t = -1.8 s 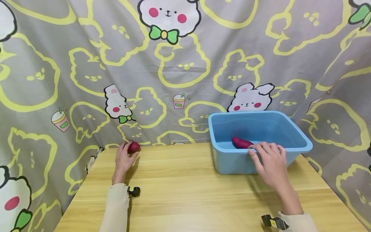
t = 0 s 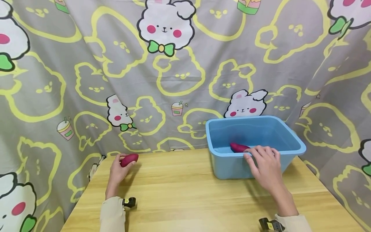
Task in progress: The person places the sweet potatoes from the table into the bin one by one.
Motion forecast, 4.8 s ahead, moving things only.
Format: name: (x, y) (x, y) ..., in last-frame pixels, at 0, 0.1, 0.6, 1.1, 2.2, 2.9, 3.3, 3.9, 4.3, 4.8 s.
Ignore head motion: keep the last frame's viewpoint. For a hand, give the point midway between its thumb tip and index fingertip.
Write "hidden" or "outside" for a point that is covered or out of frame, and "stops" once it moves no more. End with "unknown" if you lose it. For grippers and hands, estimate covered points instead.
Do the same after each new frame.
purple sweet potato: (129, 160) (128, 159) (120, 154) (115, 150) (112, 144) (115, 142) (118, 141) (123, 140) (125, 140) (135, 141)
left hand: (129, 160) (128, 159) (119, 153) (113, 148) (109, 142) (113, 140) (115, 139) (121, 138) (124, 138) (135, 140)

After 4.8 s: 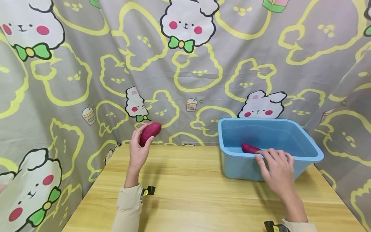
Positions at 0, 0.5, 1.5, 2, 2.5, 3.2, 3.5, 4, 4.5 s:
purple sweet potato: (150, 133) (158, 134) (171, 133) (179, 132) (183, 132) (188, 131) (189, 130) (193, 130) (197, 130)
left hand: (150, 131) (160, 132) (171, 131) (178, 131) (182, 131) (186, 130) (188, 130) (191, 129) (196, 130)

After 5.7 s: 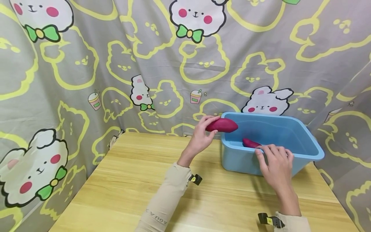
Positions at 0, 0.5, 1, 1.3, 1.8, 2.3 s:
purple sweet potato: (222, 126) (230, 130) (232, 136) (233, 137) (229, 143) (229, 143)
left hand: (219, 124) (228, 127) (233, 131) (235, 132) (229, 131) unknown

